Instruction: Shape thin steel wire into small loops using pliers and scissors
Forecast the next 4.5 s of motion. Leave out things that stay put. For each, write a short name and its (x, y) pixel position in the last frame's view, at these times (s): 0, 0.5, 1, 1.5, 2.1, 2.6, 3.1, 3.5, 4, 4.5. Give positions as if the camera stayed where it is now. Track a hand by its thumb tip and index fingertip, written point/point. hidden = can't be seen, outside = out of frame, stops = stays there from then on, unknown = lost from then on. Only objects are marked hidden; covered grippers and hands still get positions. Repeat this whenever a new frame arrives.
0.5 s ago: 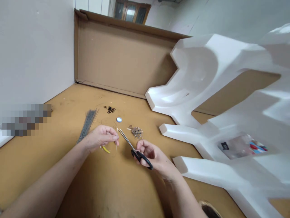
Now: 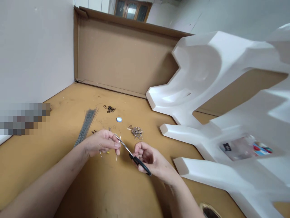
black-handled scissors: (134, 157) (131, 160) (129, 161) (131, 162) (130, 163) (131, 164) (129, 160) (127, 158) (149, 143) (155, 144)
thin bent steel wire: (117, 151) (116, 159) (117, 159) (118, 157) (118, 159) (117, 162) (115, 159) (114, 155) (110, 140) (112, 145)
left hand: (121, 146)/(117, 146) (122, 152)/(117, 151) (121, 153)/(119, 154) (120, 152)/(117, 153) (121, 154)/(118, 156) (121, 157)/(116, 157) (119, 154)/(114, 154) (118, 151)/(114, 151) (110, 133)/(107, 134) (114, 137)/(109, 137)
right hand: (133, 166)/(138, 154) (134, 172)/(134, 156) (134, 174)/(133, 158) (135, 176)/(134, 158) (133, 177)/(132, 158) (129, 177)/(132, 160) (130, 170)/(133, 159) (126, 169)/(130, 157) (145, 144)/(152, 144) (153, 146)/(157, 148)

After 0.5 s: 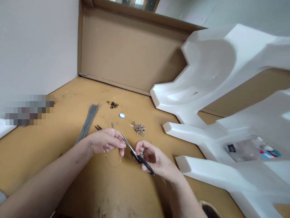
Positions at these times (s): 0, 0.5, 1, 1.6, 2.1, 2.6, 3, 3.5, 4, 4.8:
black-handled scissors: (136, 156) (135, 157) (136, 158) (135, 158) (135, 159) (133, 156) (130, 154) (152, 140) (158, 141) hidden
thin bent steel wire: (121, 154) (121, 154) (122, 153) (122, 154) (122, 157) (119, 155) (118, 150) (114, 135) (116, 140) (119, 138)
left hand: (126, 147)/(122, 147) (125, 148)/(123, 150) (124, 148)/(121, 149) (125, 149)/(122, 152) (125, 152)/(120, 152) (123, 149)/(118, 150) (122, 146)/(118, 147) (115, 128)/(111, 130) (118, 133)/(113, 132) (123, 133)/(119, 133)
right hand: (139, 167)/(138, 152) (139, 170)/(137, 154) (139, 171)/(138, 154) (137, 172)/(136, 154) (133, 172)/(136, 156) (133, 166)/(136, 155) (129, 164)/(134, 153) (149, 141)/(156, 142) (156, 143)/(160, 145) (138, 135)/(138, 136)

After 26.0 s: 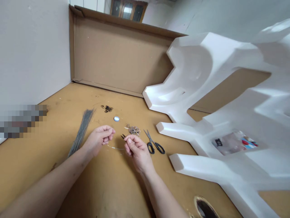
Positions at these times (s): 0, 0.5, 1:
thin bent steel wire: (114, 147) (115, 142) (115, 139)
left hand: (115, 129)/(113, 133) (109, 123)/(106, 126) (104, 122)/(103, 124)
right hand: (127, 137)/(125, 140) (133, 134)/(131, 138) (133, 134)/(132, 137)

